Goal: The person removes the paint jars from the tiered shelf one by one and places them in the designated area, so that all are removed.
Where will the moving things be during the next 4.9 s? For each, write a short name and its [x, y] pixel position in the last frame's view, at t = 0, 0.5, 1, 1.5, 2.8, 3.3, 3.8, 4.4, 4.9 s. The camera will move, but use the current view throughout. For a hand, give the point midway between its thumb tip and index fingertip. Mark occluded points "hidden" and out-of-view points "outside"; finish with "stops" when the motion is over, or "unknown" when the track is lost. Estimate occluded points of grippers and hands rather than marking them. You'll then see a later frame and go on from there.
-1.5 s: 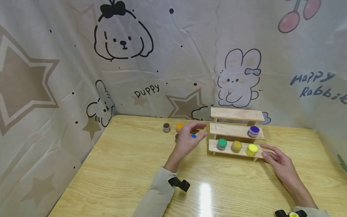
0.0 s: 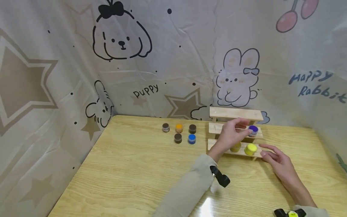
purple-lidded paint jar: [253, 131] [253, 131] [251, 130] [241, 127] [197, 130] [179, 130] [167, 133] [163, 137] [163, 137]
left hand: [248, 126] [252, 129] [249, 128] [240, 125] [198, 129] [180, 129] [168, 131] [165, 134] [164, 132]

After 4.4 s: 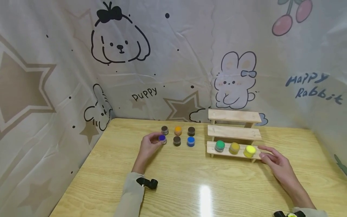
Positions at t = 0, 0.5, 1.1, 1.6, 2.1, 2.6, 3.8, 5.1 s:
green-lidded paint jar: [220, 146] [220, 146] [220, 146] [220, 146] [220, 146] [220, 145] [212, 147] [191, 150]
left hand: [164, 137] [162, 135] [178, 132] [196, 137] [205, 141] [217, 144] [213, 145] [192, 148]

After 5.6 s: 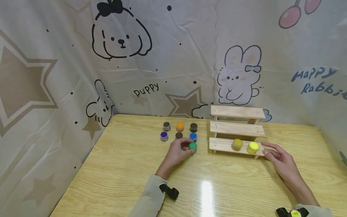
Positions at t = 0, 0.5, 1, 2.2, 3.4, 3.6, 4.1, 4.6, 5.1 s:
ochre paint jar: [237, 145] [237, 145] [237, 145] [237, 146] [231, 145] [228, 146] [210, 145] [189, 143] [179, 147]
left hand: [194, 146] [194, 144] [200, 139] [237, 141] [231, 143] [228, 144] [210, 142] [189, 141] [179, 144]

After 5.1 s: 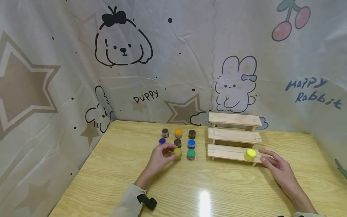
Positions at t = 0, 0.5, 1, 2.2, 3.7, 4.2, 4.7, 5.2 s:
bright yellow paint jar: [250, 155] [250, 155] [250, 155] [250, 155] [251, 155] [249, 156] [239, 154] [215, 152]
left hand: [177, 150] [176, 152] [176, 151] [206, 147] [250, 152] [249, 153] [239, 152] [214, 150]

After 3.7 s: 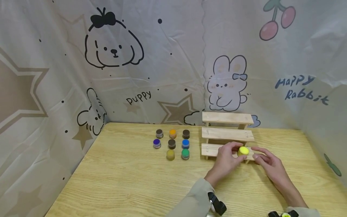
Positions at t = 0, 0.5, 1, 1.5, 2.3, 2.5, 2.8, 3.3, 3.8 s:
bright yellow paint jar: [243, 153] [242, 154] [232, 152] [208, 151] [177, 150] [171, 150] [165, 150] [158, 152] [155, 154]
left hand: [243, 149] [241, 151] [231, 150] [207, 149] [178, 149] [172, 148] [167, 148] [159, 149] [155, 151]

